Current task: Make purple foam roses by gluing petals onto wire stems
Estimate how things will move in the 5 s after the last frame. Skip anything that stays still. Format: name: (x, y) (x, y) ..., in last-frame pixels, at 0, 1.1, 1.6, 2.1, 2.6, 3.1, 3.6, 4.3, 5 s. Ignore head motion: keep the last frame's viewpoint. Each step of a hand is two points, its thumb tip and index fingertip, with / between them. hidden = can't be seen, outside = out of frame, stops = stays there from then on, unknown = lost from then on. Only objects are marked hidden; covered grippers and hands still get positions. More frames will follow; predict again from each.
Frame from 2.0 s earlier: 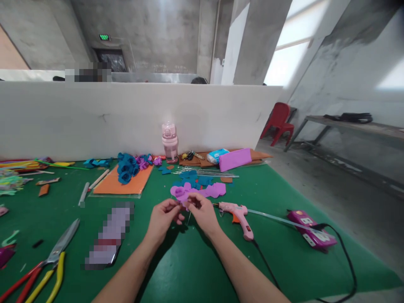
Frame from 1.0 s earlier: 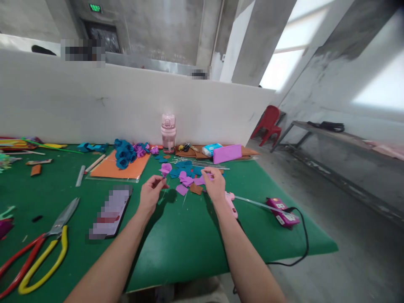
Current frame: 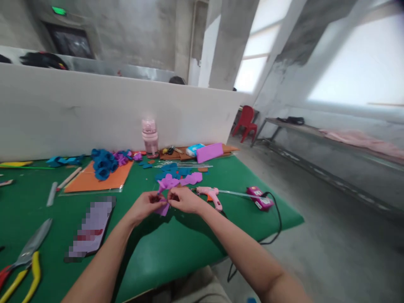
purple foam rose on wire stem: (165, 183) (176, 199) stops
purple foam petal: (163, 209) (172, 221) stops
pink hot glue gun: (211, 194) (219, 194) (201, 214) (193, 216) (192, 217) (192, 217) (192, 216) (195, 215) (197, 214)
left hand: (170, 204)/(167, 202) (172, 215)/(168, 217) (170, 217)/(169, 219) stops
right hand: (170, 203)/(168, 204) (223, 202)/(221, 203) (203, 221)/(198, 221) (196, 225)/(193, 226) (194, 226)/(192, 228) (194, 226)/(191, 226) (195, 227)/(190, 220) (197, 224)/(192, 219) (198, 222)/(194, 218)

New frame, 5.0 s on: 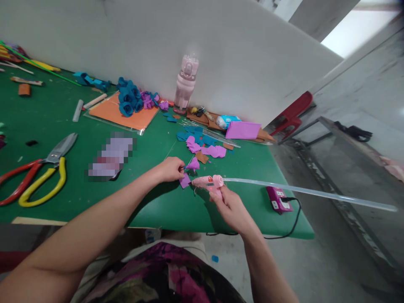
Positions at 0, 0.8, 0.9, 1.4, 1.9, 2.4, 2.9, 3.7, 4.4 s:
purple foam rose on wire stem: (193, 163) (194, 164) (193, 164) (191, 159) (180, 132) (184, 137) (180, 123) (185, 135) (187, 138)
purple foam petal: (185, 181) (185, 181) (184, 181) (186, 175) (183, 154) (183, 158) (199, 139) stops
pink hot glue gun: (210, 183) (213, 184) (214, 184) (226, 177) (223, 167) stops
left hand: (181, 176)/(180, 177) (182, 176)/(179, 177) (182, 175)/(179, 176) (190, 172)/(184, 172) (183, 148)/(180, 149) (184, 152)/(181, 150) (181, 137)/(176, 139) (189, 150)/(185, 151) (189, 153)/(186, 152)
right hand: (213, 192)/(208, 187) (214, 192)/(210, 191) (216, 191)/(212, 197) (224, 188)/(221, 185) (227, 161)/(231, 168) (186, 152)/(187, 154) (205, 143)/(203, 146) (203, 140)/(198, 142) (202, 142)/(198, 144)

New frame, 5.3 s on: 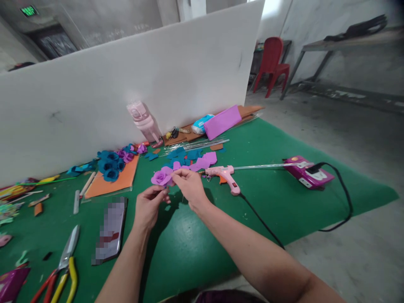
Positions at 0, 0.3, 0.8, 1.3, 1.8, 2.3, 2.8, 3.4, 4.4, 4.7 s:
left hand: (169, 191)/(166, 190) (168, 191)/(166, 191) (165, 190)/(165, 191) (163, 191)/(166, 190) (164, 192)/(165, 192) (154, 188)/(159, 188) (153, 190)/(154, 183) (160, 190)/(160, 189) stops
right hand: (172, 176)/(171, 179) (171, 178)/(170, 180) (164, 181)/(163, 179) (163, 186)/(161, 180) (156, 191)/(157, 180) (160, 188)/(166, 180) (158, 190)/(164, 183) stops

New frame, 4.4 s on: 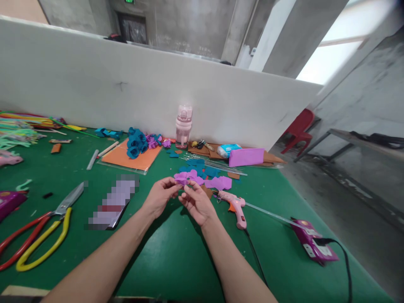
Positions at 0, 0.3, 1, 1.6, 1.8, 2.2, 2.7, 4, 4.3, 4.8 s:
purple foam rose on wire stem: (184, 178) (183, 178) (182, 177) (178, 175) (176, 176) (176, 175) (178, 176) (176, 174) (177, 173) (182, 178)
pink hot glue gun: (235, 203) (235, 203) (235, 203) (235, 203) (235, 203) (235, 203) (235, 203) (234, 203) (249, 197) (235, 206)
right hand: (184, 186)/(187, 183) (185, 187)/(188, 182) (183, 187)/(186, 183) (182, 190)/(180, 179) (179, 193)/(179, 178) (181, 186)/(182, 187) (182, 186)/(182, 187) (237, 215)/(241, 219) (249, 209)/(251, 210) (237, 215)/(225, 209)

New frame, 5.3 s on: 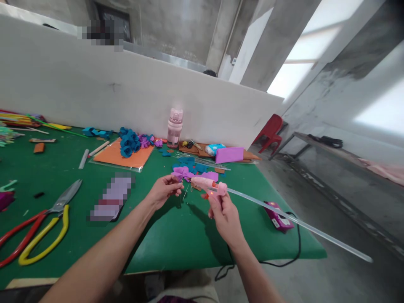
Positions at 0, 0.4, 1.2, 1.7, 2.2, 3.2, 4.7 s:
pink hot glue gun: (210, 186) (206, 187) (204, 187) (205, 186) (203, 185) (204, 185) (198, 188)
right hand: (212, 198)/(208, 192) (206, 199)/(203, 190) (204, 199)/(201, 190) (204, 198)/(200, 190) (202, 198)/(199, 191) (204, 198)/(201, 191) (199, 201)/(195, 193)

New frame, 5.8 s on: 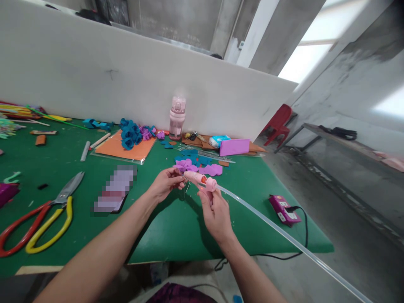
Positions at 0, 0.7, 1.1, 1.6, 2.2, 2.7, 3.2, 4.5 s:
pink hot glue gun: (202, 181) (202, 181) (202, 182) (206, 182) (203, 184) (206, 182) (205, 182) (210, 182)
right hand: (202, 194)/(198, 186) (203, 194)/(199, 185) (203, 196)/(199, 188) (205, 194)/(203, 186) (203, 196)/(200, 189) (205, 194)/(203, 185) (204, 196)/(201, 188) (208, 193)/(207, 186)

